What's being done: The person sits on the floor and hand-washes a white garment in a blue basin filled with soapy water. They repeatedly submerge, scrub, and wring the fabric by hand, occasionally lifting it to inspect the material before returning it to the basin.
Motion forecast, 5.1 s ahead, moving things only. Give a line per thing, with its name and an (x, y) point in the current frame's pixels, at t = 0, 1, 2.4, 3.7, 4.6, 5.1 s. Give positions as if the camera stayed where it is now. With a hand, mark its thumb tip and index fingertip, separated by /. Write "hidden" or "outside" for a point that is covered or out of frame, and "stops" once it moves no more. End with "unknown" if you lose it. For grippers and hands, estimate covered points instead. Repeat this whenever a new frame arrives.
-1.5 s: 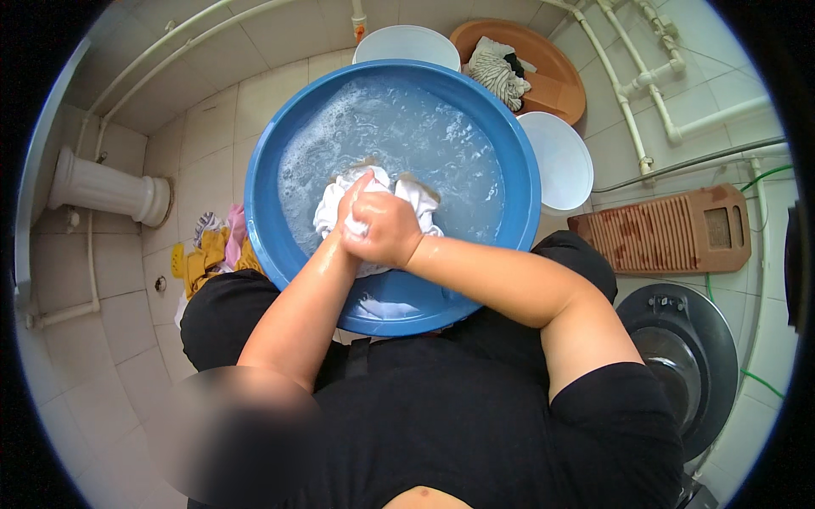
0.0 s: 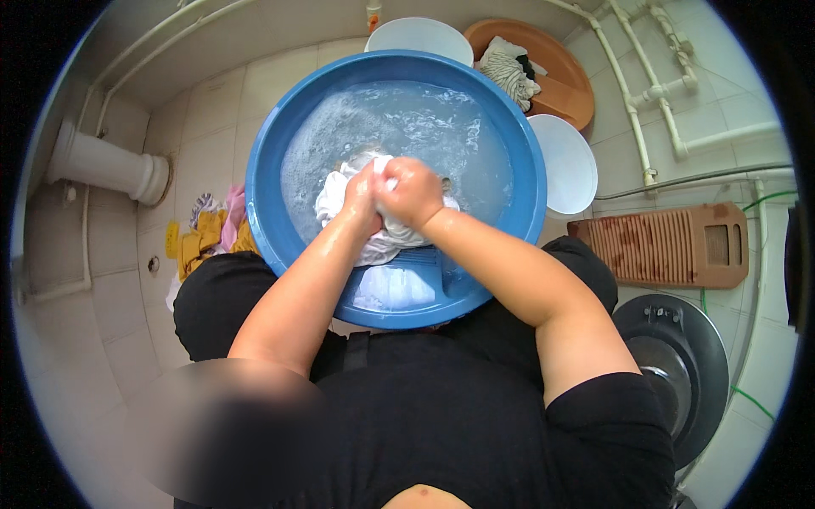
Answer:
white garment with tan trim: (376, 214) (402, 196) (396, 194) (398, 195) (379, 191) (396, 196)
left hand: (368, 158)/(390, 165) (373, 163)/(383, 154) (360, 160)/(360, 152) (366, 161)/(364, 154) (363, 164)/(386, 161) (365, 165)/(361, 155)
right hand: (377, 180)/(385, 179) (467, 140)/(456, 146) (429, 163)/(434, 157) (428, 167)/(443, 161) (361, 189)/(369, 187) (437, 158)/(453, 160)

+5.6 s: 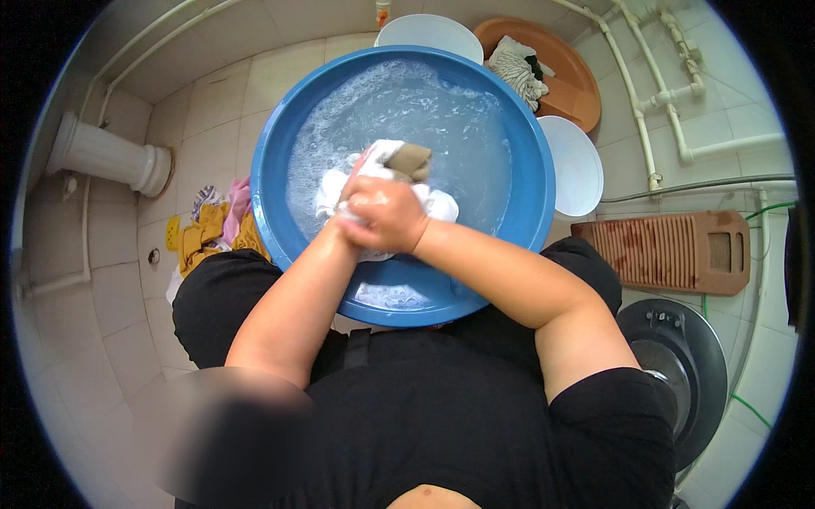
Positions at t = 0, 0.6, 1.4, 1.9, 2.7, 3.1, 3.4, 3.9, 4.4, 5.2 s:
white garment with tan trim: (385, 185) (403, 197) (371, 161) (389, 156) (348, 167) (346, 167) (357, 173) (371, 158) (347, 161) (365, 161)
left hand: (363, 159)/(389, 148) (382, 151)/(391, 149) (422, 222)/(412, 216) (361, 157)/(352, 150) (354, 141)/(390, 147) (362, 159)/(380, 164) (388, 158)/(403, 157) (385, 164)/(389, 176) (369, 143)/(400, 147) (383, 153)/(386, 146)
right hand: (346, 219)/(358, 208) (424, 139)/(437, 140) (415, 147)/(423, 127) (464, 135)/(478, 128) (351, 220)/(346, 211) (374, 185)/(377, 188) (429, 144)/(432, 157) (433, 159)/(453, 155) (347, 221)/(357, 208) (464, 144)/(471, 154)

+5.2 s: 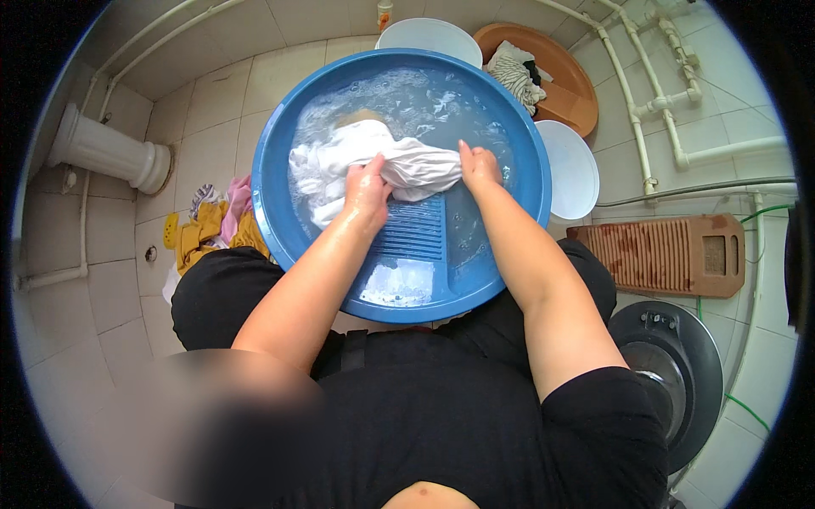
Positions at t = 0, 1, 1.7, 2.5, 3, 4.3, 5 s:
white garment with tan trim: (363, 163) (345, 172) (358, 183) (417, 182) (401, 217) (367, 177) (404, 193)
left hand: (381, 155)/(383, 148) (378, 170)/(391, 172) (390, 178)/(404, 179) (450, 213)/(423, 157) (321, 147)/(369, 147) (376, 157)/(391, 156) (451, 245)/(439, 247)
right hand: (460, 147)/(468, 157) (367, 190)/(377, 198) (414, 170)/(417, 175) (455, 140)/(452, 127) (457, 190)/(447, 171) (365, 191)/(382, 195) (465, 161)/(479, 163)

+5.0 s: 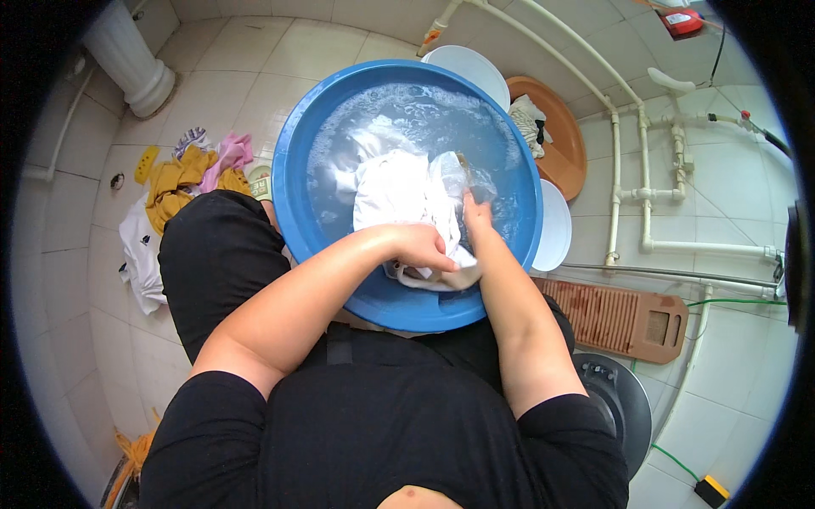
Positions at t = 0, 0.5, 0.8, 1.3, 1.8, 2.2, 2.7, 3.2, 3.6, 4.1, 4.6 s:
white garment with tan trim: (405, 204) (396, 201) (392, 188) (382, 179) (400, 187) (402, 186) (400, 193) (393, 179) (390, 179) (408, 192) (394, 180)
left hand: (452, 265)/(435, 264) (398, 147)/(405, 155) (393, 156)/(408, 174) (389, 159)/(395, 179) (408, 217)/(412, 199) (410, 201)/(417, 177) (401, 164)/(398, 157) (389, 157)/(393, 150) (408, 177)/(425, 182) (392, 165)/(396, 161) (385, 160)/(394, 155)
right hand: (462, 191)/(472, 197) (432, 181)/(430, 175) (368, 214)/(378, 214) (404, 186)/(408, 195) (458, 188)/(463, 200) (464, 162)/(446, 163) (466, 183)/(461, 192) (415, 186)/(417, 186) (416, 172)/(415, 183) (480, 169)/(467, 184) (403, 198)/(411, 194)

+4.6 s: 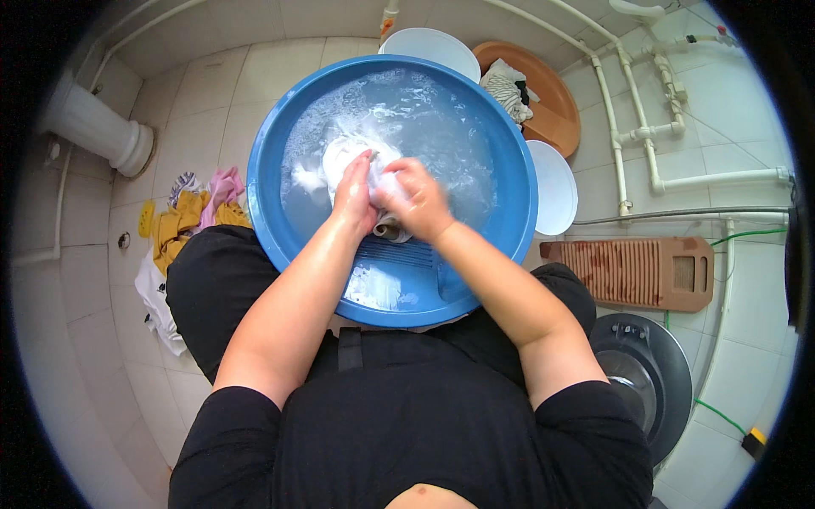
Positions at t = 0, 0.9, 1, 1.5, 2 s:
white garment with tan trim: (372, 178) (379, 176) (388, 180) (398, 199) (406, 213)
left hand: (361, 161)/(370, 153) (415, 184)/(419, 186) (402, 181)/(400, 175) (378, 181)/(372, 170) (397, 184)/(398, 186)
right hand: (380, 195)/(390, 189) (442, 162)/(453, 166) (450, 163)/(461, 160) (423, 184)/(427, 193) (396, 197)/(405, 160)

